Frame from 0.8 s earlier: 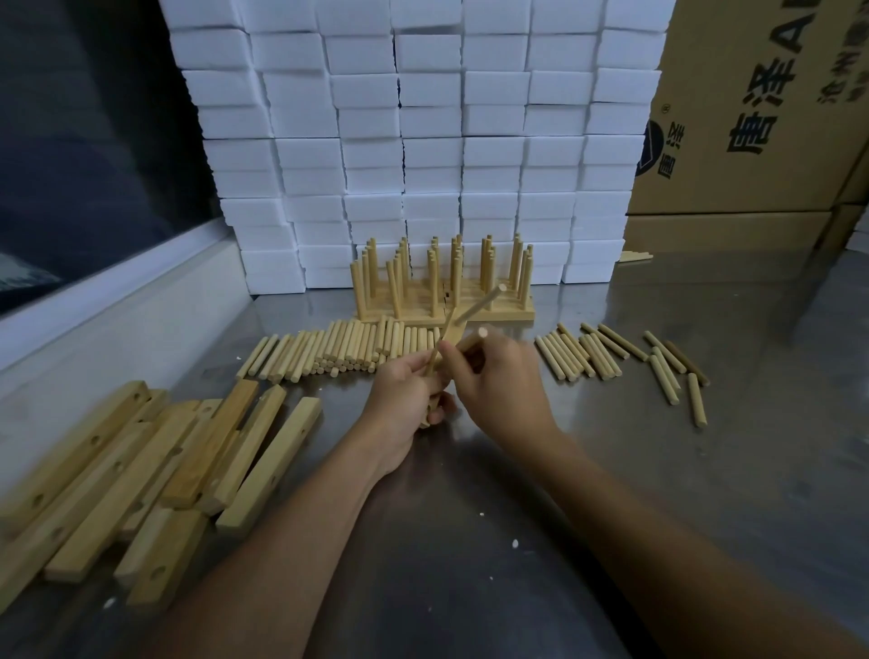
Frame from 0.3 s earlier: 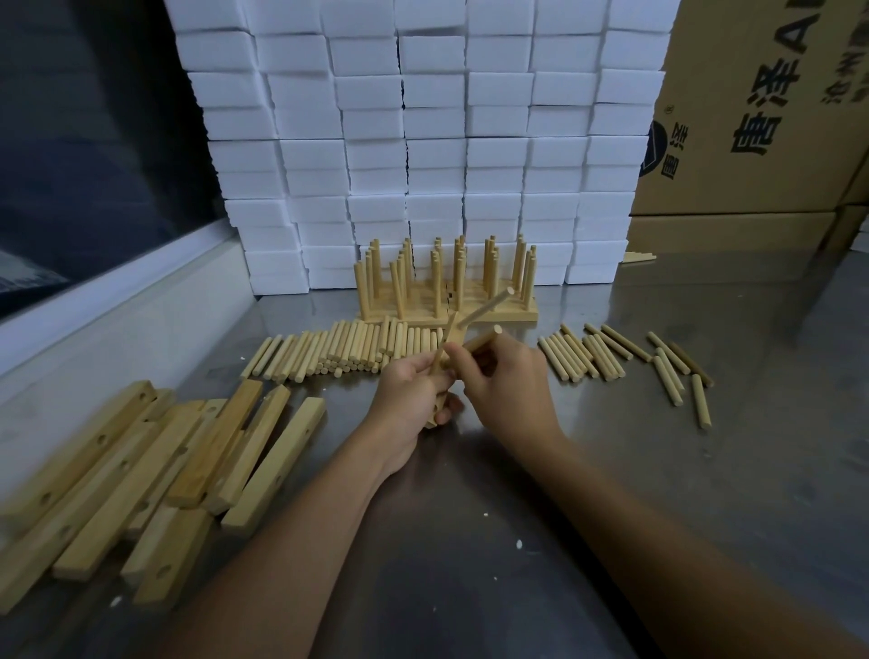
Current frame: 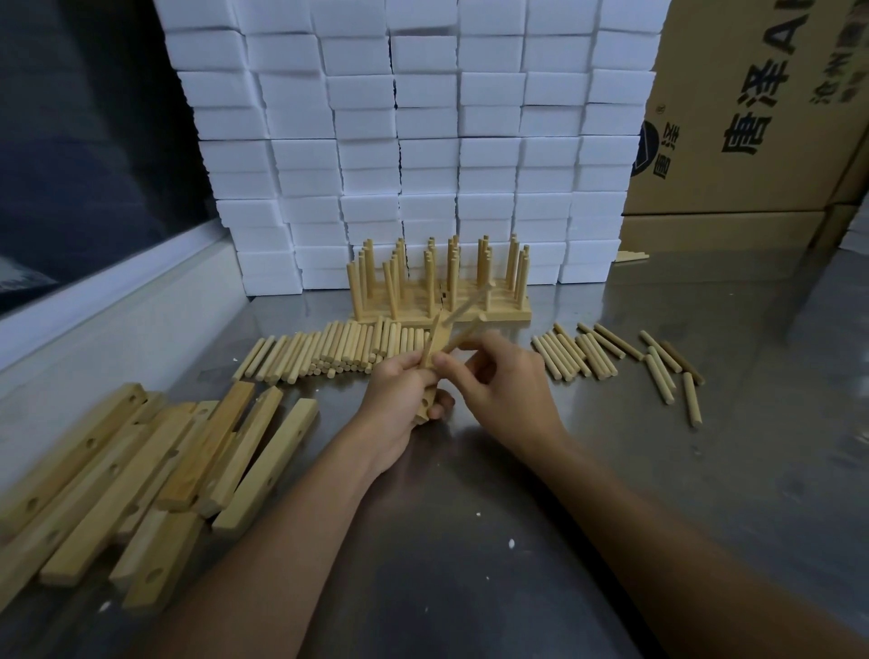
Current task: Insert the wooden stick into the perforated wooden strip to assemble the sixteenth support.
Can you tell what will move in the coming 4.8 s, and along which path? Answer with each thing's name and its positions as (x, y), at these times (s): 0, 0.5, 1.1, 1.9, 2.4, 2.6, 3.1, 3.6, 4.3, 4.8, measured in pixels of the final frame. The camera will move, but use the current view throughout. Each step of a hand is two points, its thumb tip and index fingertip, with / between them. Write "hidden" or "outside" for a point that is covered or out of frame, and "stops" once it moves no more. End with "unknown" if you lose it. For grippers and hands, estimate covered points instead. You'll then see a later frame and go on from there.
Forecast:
perforated wooden strip with pegs: (430, 367) (414, 369) (408, 369) (411, 373) (410, 372) (413, 372) (426, 380) stops
round wooden stick: (546, 359) (546, 359) (542, 358) (551, 376) (534, 358) (507, 365) (472, 367) (447, 371) (456, 370) (460, 367)
left hand: (439, 371)/(456, 358) (426, 369)/(433, 354) (402, 353)/(422, 354) (404, 361)/(425, 353) (401, 363)/(426, 360) (404, 365)/(425, 359) (414, 367)/(435, 363) (416, 373)/(438, 355) stops
right hand: (440, 352)/(454, 346) (548, 354)/(551, 358) (549, 369)/(560, 377) (564, 330)/(546, 334) (530, 340)/(516, 345) (531, 328)/(511, 334) (483, 339)/(481, 340) (437, 357)/(455, 352) (446, 354)/(467, 353) (454, 349)/(471, 355)

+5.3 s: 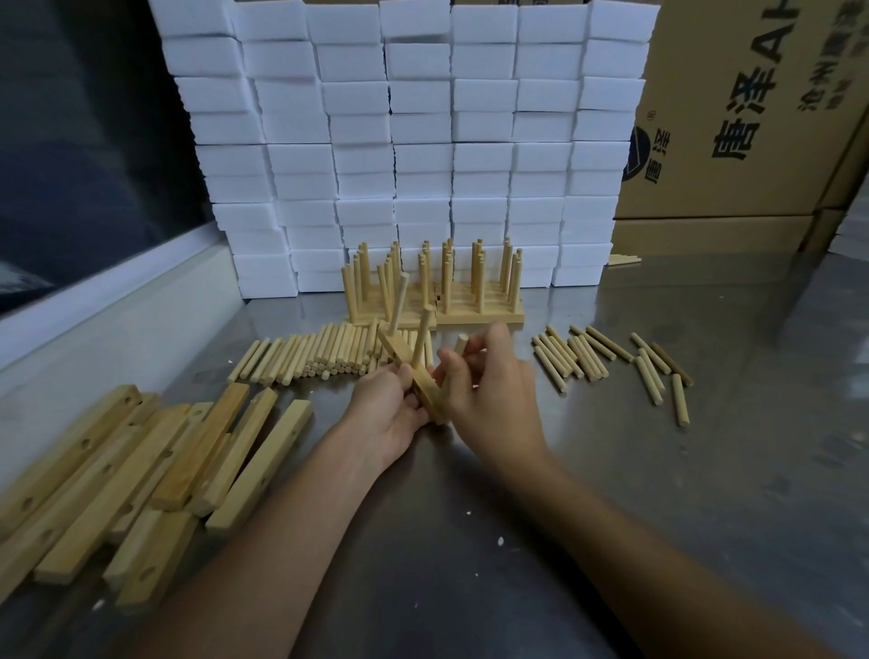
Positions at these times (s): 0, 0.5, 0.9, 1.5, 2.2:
perforated wooden strip with pegs: (417, 375) (410, 370) (437, 360) (481, 330) (476, 326)
round wooden stick: (454, 364) (452, 354) (499, 329) (522, 294) (517, 291)
left hand: (409, 371)/(427, 358) (406, 365)/(422, 364) (416, 363)/(411, 348) (400, 377)/(415, 372) (399, 381)/(417, 376)
right hand: (444, 349)/(461, 353) (423, 391)/(440, 381) (474, 369)/(476, 365) (514, 329)/(519, 330) (515, 316)/(523, 323)

